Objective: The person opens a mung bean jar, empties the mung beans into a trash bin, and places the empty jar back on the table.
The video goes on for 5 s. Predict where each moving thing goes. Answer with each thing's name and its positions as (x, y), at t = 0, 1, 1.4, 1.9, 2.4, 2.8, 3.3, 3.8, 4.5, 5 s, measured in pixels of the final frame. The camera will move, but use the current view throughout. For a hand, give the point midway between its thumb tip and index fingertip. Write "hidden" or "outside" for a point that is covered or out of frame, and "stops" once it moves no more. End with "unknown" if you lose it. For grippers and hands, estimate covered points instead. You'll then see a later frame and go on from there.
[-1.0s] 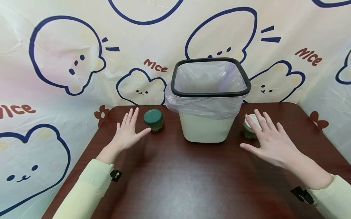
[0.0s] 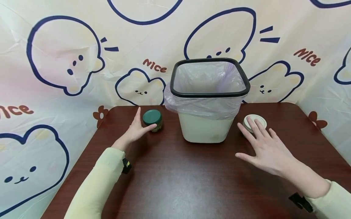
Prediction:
clear jar of mung beans: (154, 124) (154, 123) (154, 124) (153, 124) (152, 124) (151, 122) (152, 127) (161, 133) (176, 137) (184, 137)
green jar lid: (152, 117) (152, 117) (152, 117) (152, 117) (150, 118) (150, 116) (152, 121) (161, 127) (178, 132) (187, 133)
left hand: (143, 115) (146, 118) (149, 119) (149, 120) (148, 120) (147, 118) (150, 124) (161, 134) (176, 138) (184, 139)
right hand: (234, 139) (227, 146) (223, 148) (215, 148) (206, 149) (200, 149) (194, 140) (193, 134) (190, 131) (188, 132)

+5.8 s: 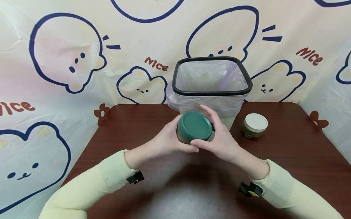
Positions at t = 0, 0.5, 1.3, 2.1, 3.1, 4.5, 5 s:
green jar lid: (196, 127) (198, 125) (201, 131) (200, 125) (200, 129) (201, 132) (199, 128)
left hand: (192, 133) (195, 133) (197, 140) (197, 132) (196, 137) (196, 140) (196, 135)
right hand: (193, 124) (192, 125) (194, 130) (197, 124) (196, 130) (196, 131) (197, 126)

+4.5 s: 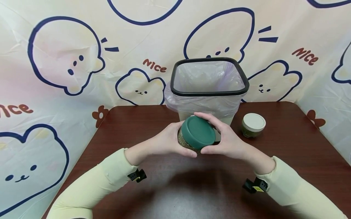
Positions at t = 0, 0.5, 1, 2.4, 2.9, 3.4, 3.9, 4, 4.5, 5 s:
left hand: (194, 140) (194, 135) (194, 135) (195, 133) (195, 136) (194, 136) (194, 133) (194, 134) (195, 137) (194, 134)
right hand: (194, 131) (194, 126) (192, 127) (191, 125) (192, 128) (192, 128) (191, 125) (191, 126) (192, 129) (193, 126)

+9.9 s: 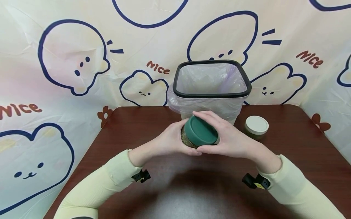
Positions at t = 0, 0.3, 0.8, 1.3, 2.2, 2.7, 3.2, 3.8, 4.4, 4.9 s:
clear jar of mung beans: (195, 133) (195, 133) (195, 133) (196, 135) (194, 133) (194, 134) (192, 133) (187, 131) (180, 132) hidden
green jar lid: (201, 131) (201, 130) (200, 130) (201, 133) (200, 131) (200, 133) (204, 128) (218, 129) (214, 142) (212, 156)
left hand: (197, 138) (197, 138) (196, 138) (197, 140) (196, 138) (196, 139) (194, 137) (187, 133) (180, 133) unknown
right hand: (192, 131) (192, 126) (190, 129) (192, 132) (190, 129) (191, 132) (196, 129) (209, 129) (205, 142) (203, 154)

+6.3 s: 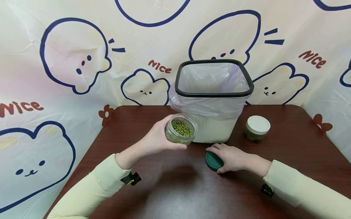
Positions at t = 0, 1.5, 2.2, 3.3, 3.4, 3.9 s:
clear jar of mung beans: (181, 130) (172, 125) (172, 123) (162, 98) (161, 95) (163, 73)
left hand: (181, 131) (173, 125) (172, 124) (164, 101) (163, 97) (166, 78)
right hand: (208, 161) (218, 106) (216, 99) (223, 101) stops

